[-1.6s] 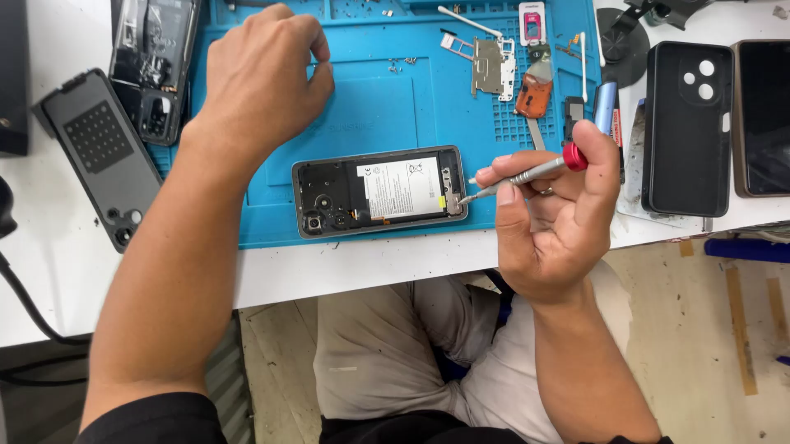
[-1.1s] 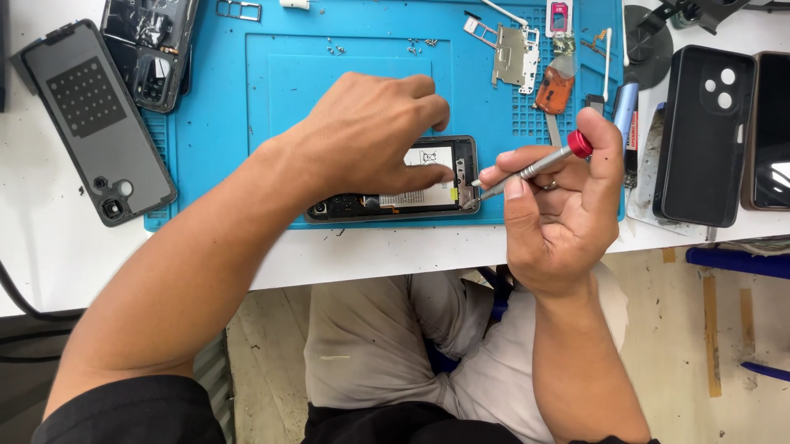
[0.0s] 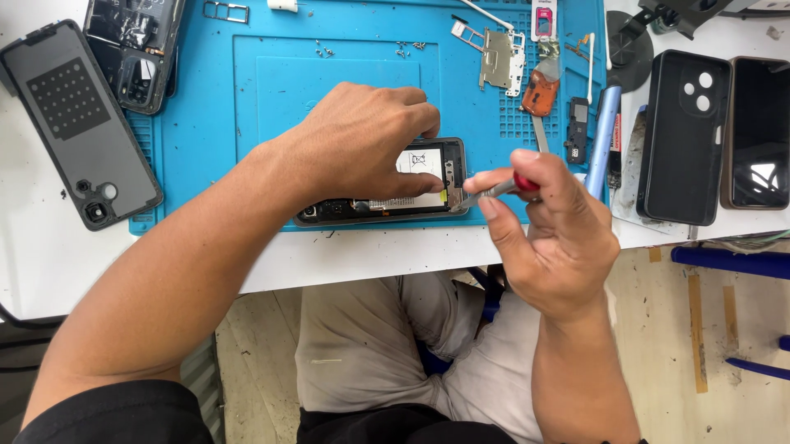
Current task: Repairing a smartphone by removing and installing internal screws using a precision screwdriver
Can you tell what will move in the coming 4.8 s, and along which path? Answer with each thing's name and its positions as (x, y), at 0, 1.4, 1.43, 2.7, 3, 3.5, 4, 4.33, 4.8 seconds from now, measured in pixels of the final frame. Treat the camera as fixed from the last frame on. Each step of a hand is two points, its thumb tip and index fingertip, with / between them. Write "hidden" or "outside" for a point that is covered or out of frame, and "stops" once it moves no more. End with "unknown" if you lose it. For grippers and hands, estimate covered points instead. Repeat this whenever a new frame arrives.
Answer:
silver precision screwdriver with red cap: (501, 189) (493, 192) (491, 194) (502, 191) (489, 194) (496, 188) (509, 182) (544, 178) (531, 176)
left hand: (436, 185)/(420, 140) (435, 186)/(418, 139) (436, 186)/(417, 139) (440, 181)/(412, 144) (447, 153)/(414, 140) (439, 209)/(435, 199) (448, 201)/(435, 199) (442, 199)/(438, 203) (444, 202)/(434, 196)
right hand: (485, 199)/(522, 154) (479, 199)/(499, 170) (480, 199)/(497, 172) (472, 211)/(519, 167) (476, 209)/(503, 168) (471, 203)/(518, 158) (490, 197)/(533, 146) (515, 189)/(584, 136) (514, 183)/(577, 127)

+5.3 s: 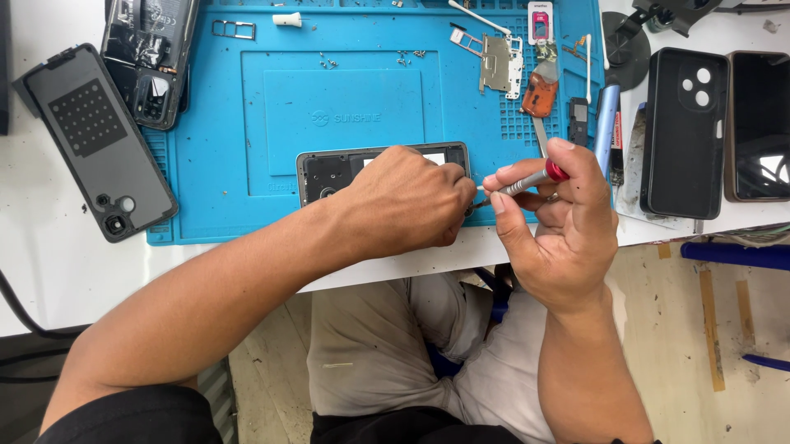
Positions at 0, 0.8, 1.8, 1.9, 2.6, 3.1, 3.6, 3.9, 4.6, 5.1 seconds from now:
silver precision screwdriver with red cap: (523, 184) (529, 181) (516, 197) (511, 194) (515, 193) (512, 193) (515, 190) (516, 191) stops
left hand: (452, 210)/(440, 202) (452, 206)/(431, 206) (418, 120)/(407, 107) (372, 69)/(372, 66) (327, 41)/(321, 34) (443, 170)/(455, 164) (459, 216)/(461, 200) (458, 217)/(461, 200) (469, 212)/(462, 203) (467, 209)/(461, 200)
right hand: (500, 195)/(551, 146) (501, 196)/(562, 142) (496, 203)/(536, 166) (498, 205)/(526, 172) (488, 204)/(536, 168) (486, 208)/(526, 157) (492, 199)/(531, 157) (489, 207)/(541, 152) (508, 195)/(542, 152) (510, 206)/(531, 163)

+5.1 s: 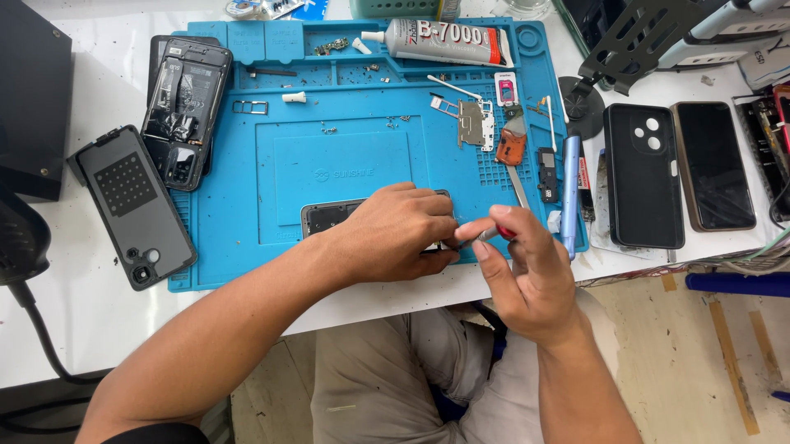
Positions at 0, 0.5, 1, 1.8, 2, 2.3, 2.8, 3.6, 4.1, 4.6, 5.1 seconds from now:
silver precision screwdriver with red cap: (486, 234) (480, 239) (483, 235) (490, 233) (492, 234) (488, 234) (496, 233) (515, 218) (522, 220) (508, 214) (496, 214)
left hand: (446, 252)/(440, 244) (447, 250)/(440, 244) (449, 252)/(447, 245) (448, 249)/(451, 244) (447, 251)/(451, 248) (446, 250)/(449, 245) (448, 249)/(447, 245) (443, 250)/(438, 250) (435, 250)/(445, 251) (430, 244)/(436, 248) (432, 230)/(447, 237)
right hand: (478, 248)/(491, 211) (478, 250)/(491, 212) (465, 247)/(496, 206) (477, 249)/(513, 203) (475, 243)/(517, 198) (473, 243)/(512, 198) (479, 243)/(523, 197) (497, 224)/(539, 183) (502, 225)/(543, 188) (494, 216)/(545, 167) (487, 216)/(532, 167)

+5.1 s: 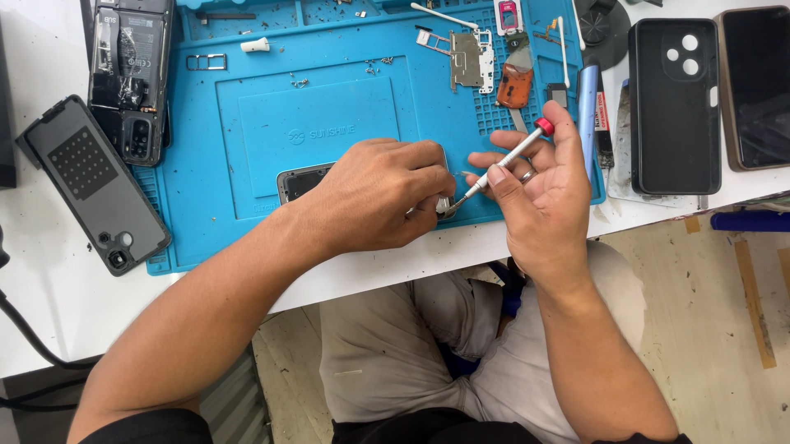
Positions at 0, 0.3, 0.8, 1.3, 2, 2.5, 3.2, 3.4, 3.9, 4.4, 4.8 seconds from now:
silver precision screwdriver with red cap: (502, 164) (505, 165) (522, 158) (530, 159) (568, 157) (588, 157) (466, 197) (426, 202) (430, 193) (394, 218) (387, 212)
opened smartphone with white battery label: (364, 195) (365, 195) (364, 194) (366, 196) (366, 198) (398, 185) (399, 189) (391, 189) stops
left hand: (429, 188)/(447, 195) (430, 193)/(445, 196) (452, 205)/(438, 207) (292, 56)/(293, 60) (389, 250)/(389, 154) (423, 230)/(428, 136) (354, 174)/(340, 148) (341, 193)/(325, 163) stops
right hand: (492, 167)/(544, 105) (497, 165)/(552, 105) (510, 165)/(579, 101) (520, 161)/(598, 103) (561, 157)/(671, 120) (582, 155)/(701, 123) (457, 201)/(539, 154) (418, 207)/(479, 156) (419, 195)/(474, 138) (374, 224)/(402, 190) (370, 229)/(392, 183)

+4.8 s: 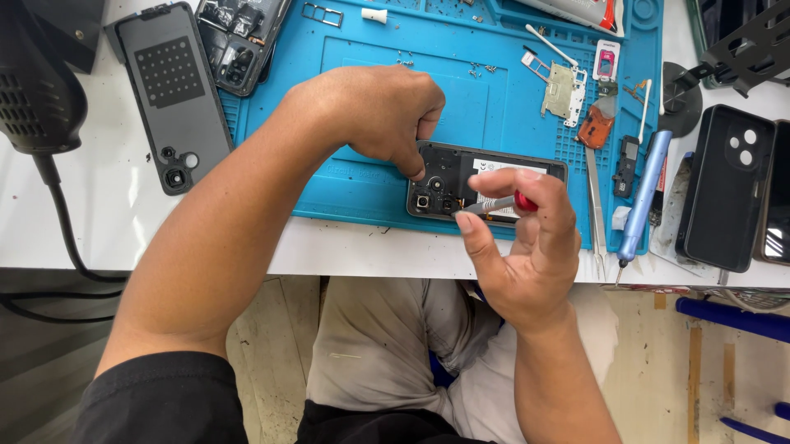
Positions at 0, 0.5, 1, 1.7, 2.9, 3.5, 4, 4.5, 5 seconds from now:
silver precision screwdriver with red cap: (496, 205) (506, 204) (508, 200) (524, 194) (517, 204) (518, 201) (528, 200) (548, 198) (556, 194)
left hand: (415, 182)/(414, 140) (416, 179)/(415, 141) (415, 175)/(415, 142) (445, 199)/(455, 177) (439, 204)/(444, 220) (434, 197)/(439, 212) (431, 199)/(447, 217) (435, 192)/(433, 208) (405, 49)/(408, 48)
right hand: (467, 217)/(519, 178) (482, 212)/(536, 180) (488, 209)/(551, 167) (499, 200)/(563, 161) (482, 213)/(547, 182) (494, 214)/(560, 170) (504, 208)/(584, 166) (524, 205)/(617, 168) (536, 199)/(630, 164)

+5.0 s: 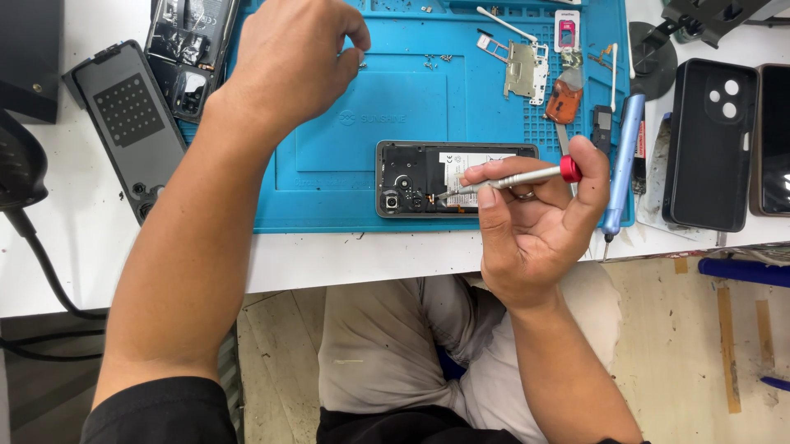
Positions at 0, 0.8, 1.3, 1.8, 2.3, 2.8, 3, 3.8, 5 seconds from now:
silver precision screwdriver with red cap: (509, 181) (452, 193) (422, 198) (428, 209) (421, 209) (432, 200) stops
opened smartphone with white battery label: (457, 180) (443, 180) (448, 181) (448, 181) (451, 181) (453, 181) (451, 181) (430, 184) (440, 181)
left hand: (355, 53)/(358, 51) (381, 173)/(352, 149) (383, 172)/(354, 152) (383, 171)/(356, 152) (380, 171)/(357, 155) (380, 169)/(354, 155) (381, 170)/(355, 156) (383, 183)/(356, 166) (375, 209)/(384, 210)
right hand: (492, 189)/(576, 141) (435, 200)/(500, 149) (413, 208)/(433, 168) (418, 215)/(435, 191) (409, 220)/(429, 190) (410, 211)/(450, 173) (423, 208)/(449, 173) (423, 203)/(460, 165) (411, 212)/(466, 172)

